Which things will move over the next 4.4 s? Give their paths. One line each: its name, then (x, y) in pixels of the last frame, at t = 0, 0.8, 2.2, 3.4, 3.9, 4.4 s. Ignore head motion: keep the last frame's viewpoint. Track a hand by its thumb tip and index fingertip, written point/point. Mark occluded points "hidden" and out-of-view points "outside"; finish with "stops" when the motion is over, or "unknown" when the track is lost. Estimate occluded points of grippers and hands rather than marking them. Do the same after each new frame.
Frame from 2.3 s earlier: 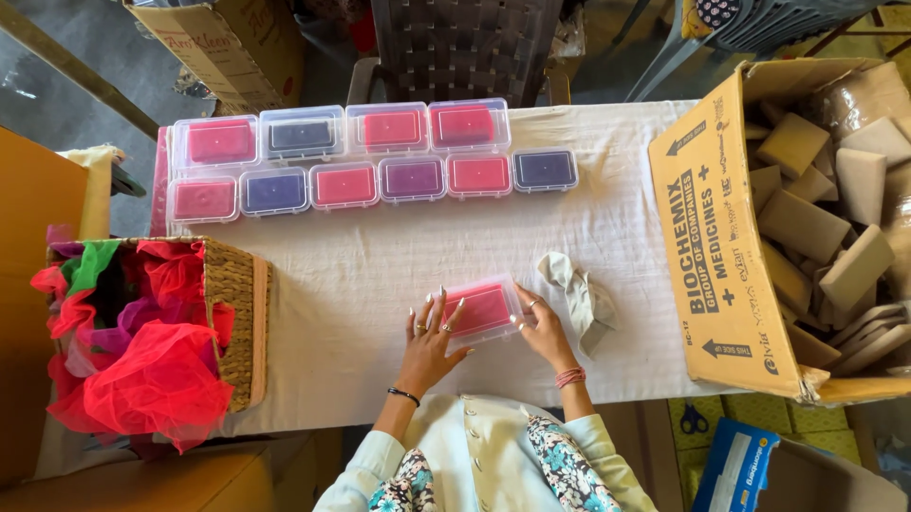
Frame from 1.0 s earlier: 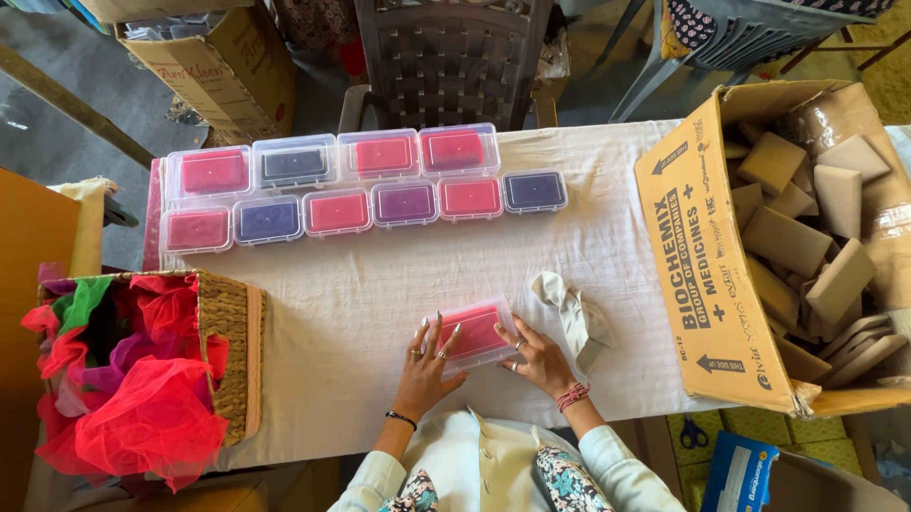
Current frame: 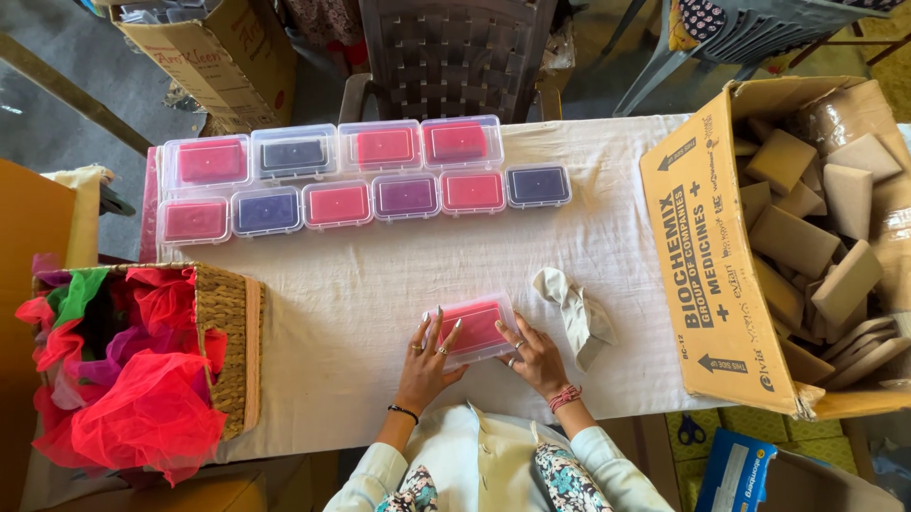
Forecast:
clear plastic container with pink contents: (473, 329) (473, 328) (473, 331) (558, 153) (545, 141) (538, 145)
left hand: (464, 365)/(459, 323) (466, 363)/(459, 323) (464, 362)/(458, 325) (458, 366)/(431, 328) stops
right hand: (500, 354)/(498, 321) (499, 354)/(500, 320) (497, 358)/(500, 320) (580, 197)/(596, 163) (567, 176)/(580, 144) (561, 169)/(573, 149)

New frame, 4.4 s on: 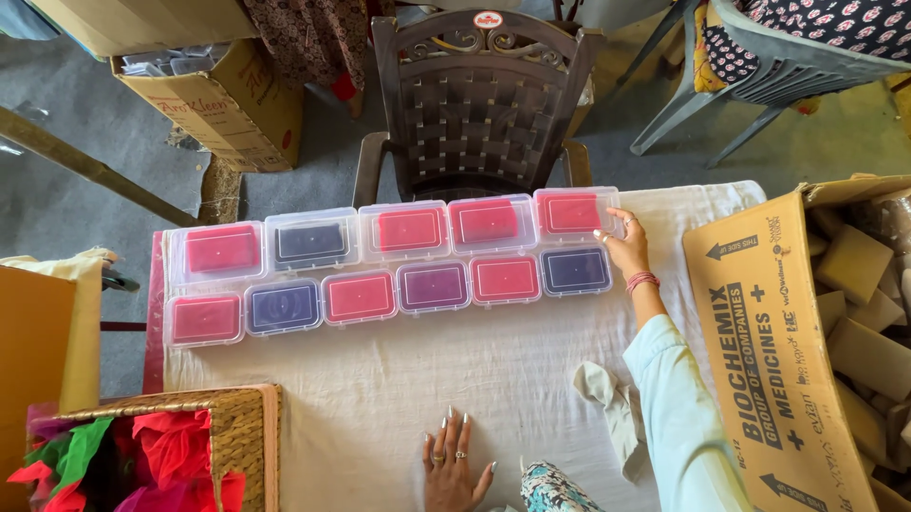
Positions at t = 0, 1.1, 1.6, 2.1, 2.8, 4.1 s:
clear plastic container with pink contents: (575, 215) (601, 242) stops
brown slotted wooden block: outside outside outside outside outside (464, 438)
left hand: (492, 461)/(463, 420) (460, 427)/(441, 397) unknown
right hand: (596, 232)/(608, 209) (691, 340)/(677, 310) (840, 396)/(819, 360) outside (889, 369)/outside (571, 414)/(564, 384)

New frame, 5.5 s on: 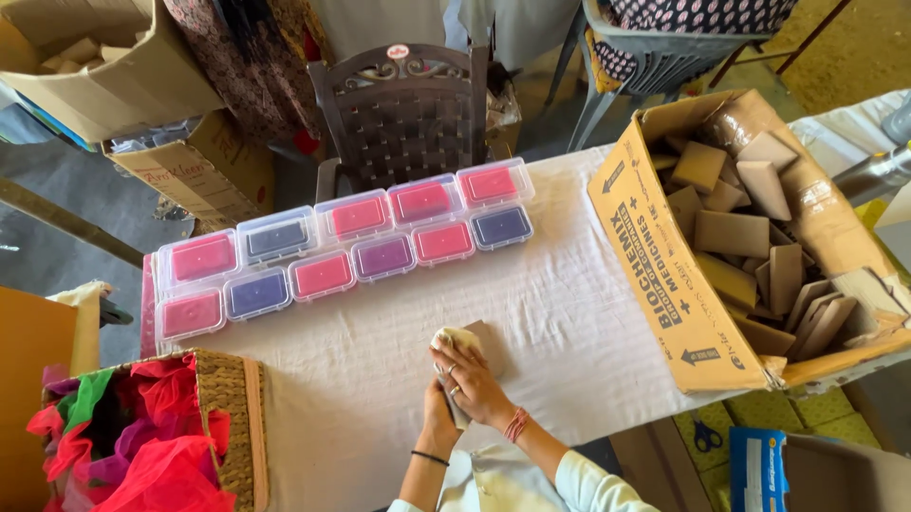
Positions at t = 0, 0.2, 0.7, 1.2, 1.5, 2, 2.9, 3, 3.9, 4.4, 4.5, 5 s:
white wiping cloth: (455, 343) (430, 349) (437, 317) (431, 328) (433, 320) (403, 345) (462, 328) (454, 321) (424, 307) (399, 317) (406, 333) (427, 322)
brown slotted wooden block: (455, 398) (447, 356) (446, 377) (441, 385) (445, 378) (425, 376) (440, 352) (445, 348) (415, 338) (442, 322) (441, 328) (436, 354)
left hand: (439, 366)/(457, 351) (423, 360)/(445, 348) (429, 354)/(445, 341) (422, 357)/(442, 344) (430, 360)/(445, 347) (408, 355)/(428, 341) (388, 349)/(427, 344) (394, 356)/(425, 348) (376, 313)/(423, 294) (392, 320)/(439, 300) (398, 328)/(439, 308) (391, 329)/(444, 318)
right hand: (442, 380)/(427, 355) (429, 394)/(421, 358) (436, 360)/(431, 324) (434, 355)/(435, 322) (435, 350)/(432, 317) (422, 382)/(417, 351) (462, 316)/(467, 328) (464, 321)/(468, 324) (435, 347)/(427, 315) (421, 356)/(413, 327) (428, 338)/(419, 317) (447, 329)/(439, 319)

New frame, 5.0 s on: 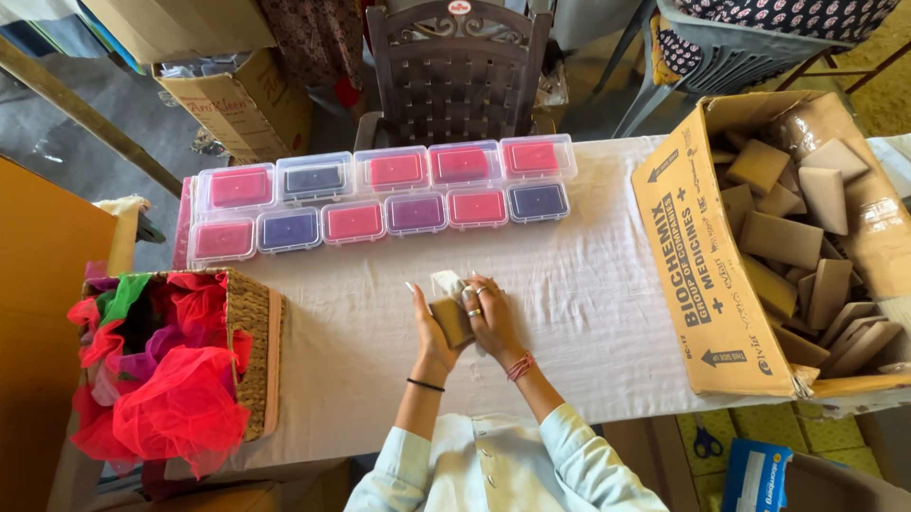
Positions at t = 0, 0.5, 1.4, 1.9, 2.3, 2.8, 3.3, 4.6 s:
white wiping cloth: (450, 284) (439, 292) (447, 319) (456, 297) (465, 310) (446, 292) (439, 296) (459, 288)
brown slotted wooden block: (451, 320) (433, 323) (435, 324) (443, 325) (455, 329) (434, 326) (442, 329) (439, 319)
left hand: (410, 289)/(462, 288) (400, 293)/(448, 287) (402, 294)/(454, 287) (414, 291)/(459, 290) (426, 293)/(468, 298) (401, 297)/(444, 286) (412, 307)/(436, 295) (417, 296)/(459, 290)
right hand: (466, 297)/(460, 287) (448, 318)/(436, 297) (454, 317)/(436, 300) (467, 318)/(449, 291) (469, 303)/(461, 294) (450, 313)/(438, 294) (461, 306)/(449, 292) (456, 329)/(457, 292)

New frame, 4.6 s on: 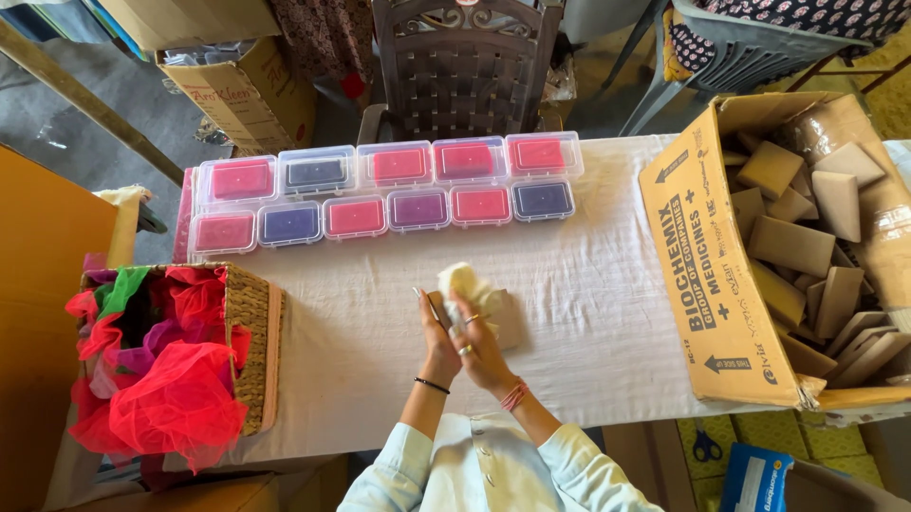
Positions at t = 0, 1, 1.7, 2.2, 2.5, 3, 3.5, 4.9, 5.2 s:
brown slotted wooden block: (440, 316) (443, 325) (431, 304) (449, 311) (443, 319) (462, 302) (443, 324) (450, 315) (458, 309)
left hand: (419, 292)/(461, 287) (420, 295)/(457, 285) (402, 285)/(446, 277) (419, 289)/(459, 282) (424, 287)/(466, 283) (417, 288)/(463, 289) stops
right hand: (457, 326)/(458, 290) (453, 317)/(442, 293) (450, 336)/(438, 300) (453, 329)/(442, 297) (452, 330)/(447, 297) (451, 334)/(439, 302) (456, 319)/(452, 289) (473, 310)/(465, 277) (454, 328)/(441, 300)

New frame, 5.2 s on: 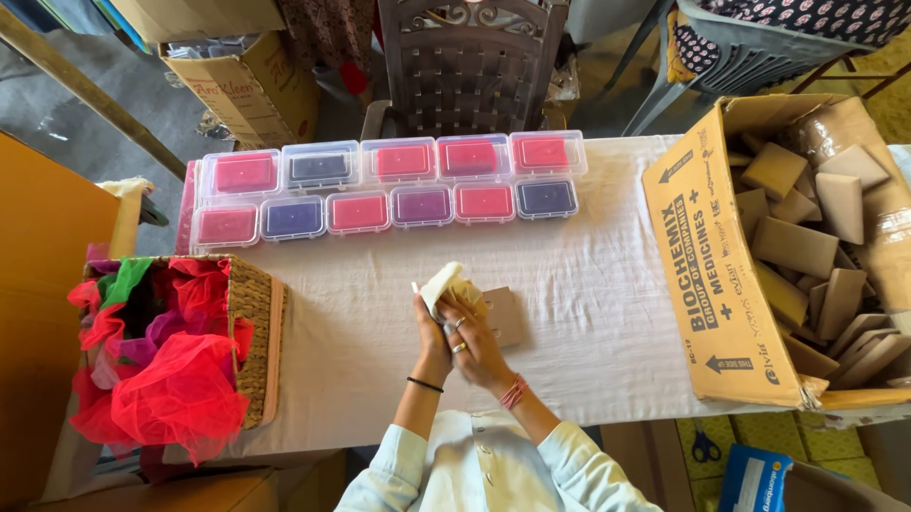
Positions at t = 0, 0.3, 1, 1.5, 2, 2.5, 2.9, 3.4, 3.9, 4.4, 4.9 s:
white wiping cloth: (448, 289) (469, 278) (497, 308) (472, 285) (466, 285) (454, 277) (468, 288) (498, 295) (473, 273) (473, 273) (464, 286)
brown slotted wooden block: (458, 307) (451, 316) (466, 309) (449, 308) (449, 309) (459, 307) (460, 308) (461, 301) (456, 324) stops
left hand: (417, 293)/(457, 281) (419, 290)/(461, 292) (426, 296)/(439, 297) (423, 291)/(464, 286) (435, 292)/(458, 293) (466, 318)/(469, 313) (467, 314)/(469, 303) (446, 295)/(447, 287) (422, 287)/(470, 274) (417, 292)/(470, 281) (414, 291)/(468, 292)
right hand: (455, 327)/(443, 297) (473, 299)/(469, 275) (502, 297)/(498, 283) (473, 309)/(469, 286) (477, 321)/(468, 296) (477, 317)/(465, 294) (490, 311)/(480, 291) (513, 296)/(502, 284) (469, 303)/(463, 273) (474, 302)/(467, 275) (464, 310)/(460, 288)

